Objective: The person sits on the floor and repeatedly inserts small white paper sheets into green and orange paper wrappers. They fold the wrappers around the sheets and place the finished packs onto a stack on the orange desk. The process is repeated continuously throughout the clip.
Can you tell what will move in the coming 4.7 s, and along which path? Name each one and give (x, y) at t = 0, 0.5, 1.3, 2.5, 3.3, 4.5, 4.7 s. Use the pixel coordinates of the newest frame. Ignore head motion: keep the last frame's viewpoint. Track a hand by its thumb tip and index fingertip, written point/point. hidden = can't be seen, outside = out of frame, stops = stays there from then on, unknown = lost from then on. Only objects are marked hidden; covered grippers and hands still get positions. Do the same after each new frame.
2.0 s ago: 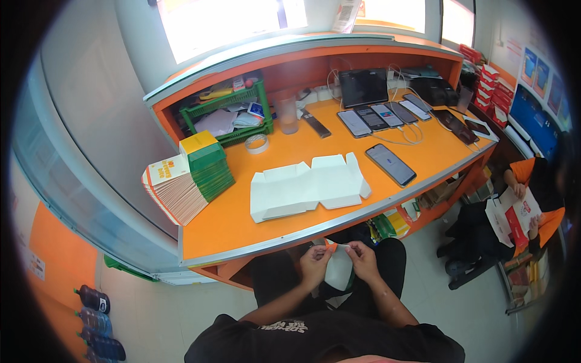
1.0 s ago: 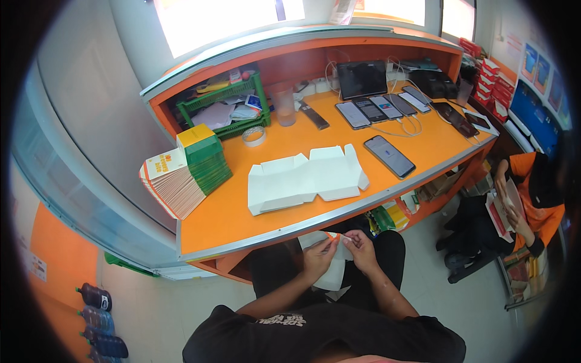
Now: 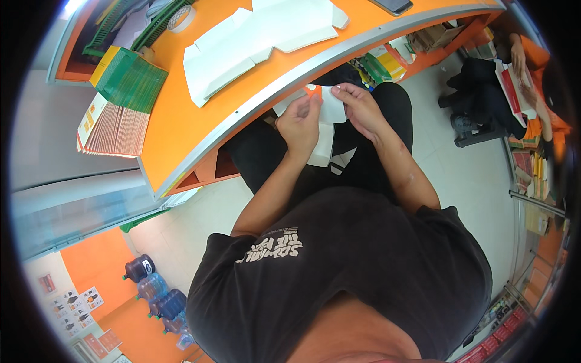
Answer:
green and orange paper food box with white inside: (321, 123) (323, 130) (328, 100) (322, 130) (323, 125) (321, 122) (320, 117)
left hand: (316, 95)/(313, 94) (322, 102)/(319, 101) (319, 106)/(318, 103) (325, 100)/(324, 90) (334, 97)/(332, 88) (310, 105)/(306, 109) (309, 105)/(308, 106)
right hand: (334, 88)/(328, 89) (329, 98)/(326, 98) (331, 117)/(332, 106) (331, 94)/(329, 89) (338, 97)/(336, 91) (322, 114)/(323, 108) (322, 107)/(324, 103)

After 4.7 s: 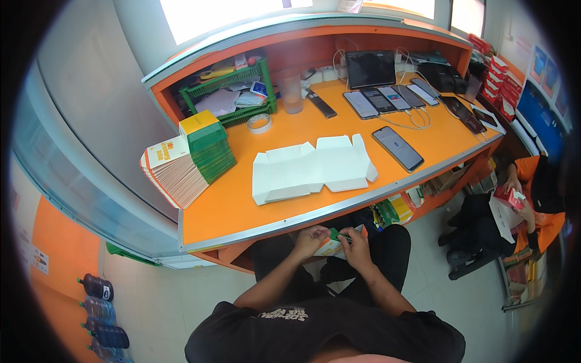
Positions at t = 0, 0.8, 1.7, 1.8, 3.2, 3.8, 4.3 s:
green and orange paper food box with white inside: (336, 244) (337, 241) (332, 246) (332, 248) (328, 280) stops
left hand: (330, 232)/(329, 233) (329, 237)/(331, 237) (330, 240)/(330, 241) (329, 240)/(330, 242) (323, 272)/(329, 279) stops
right hand: (341, 237)/(343, 233) (338, 239)/(341, 238) (335, 245)/(336, 241) (335, 245)/(335, 241) (334, 276)/(331, 274) stops

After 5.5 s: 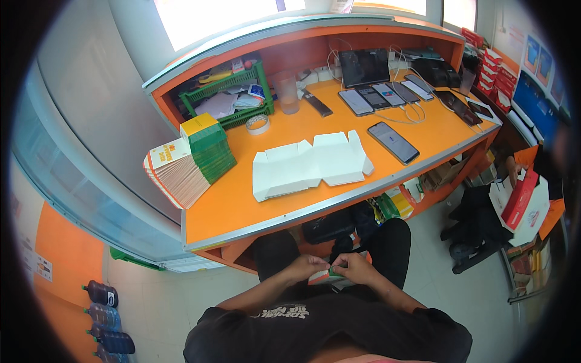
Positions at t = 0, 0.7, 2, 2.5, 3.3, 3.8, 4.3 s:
green and orange paper food box with white inside: (336, 275) (341, 265) (370, 260) (364, 255) (328, 204) (260, 184) (192, 119)
left hand: (328, 267)/(329, 268) (329, 246)/(330, 246) (368, 225)/(364, 227) (363, 226)/(359, 235) (285, 172)/(302, 176) (185, 159)/(210, 139) (141, 109)/(151, 112)
right hand: (333, 270)/(334, 267) (332, 253)/(330, 254) (386, 218)/(390, 222) (391, 210)/(392, 227) (378, 195)/(340, 203) (310, 211)/(284, 181) (199, 120)/(183, 98)

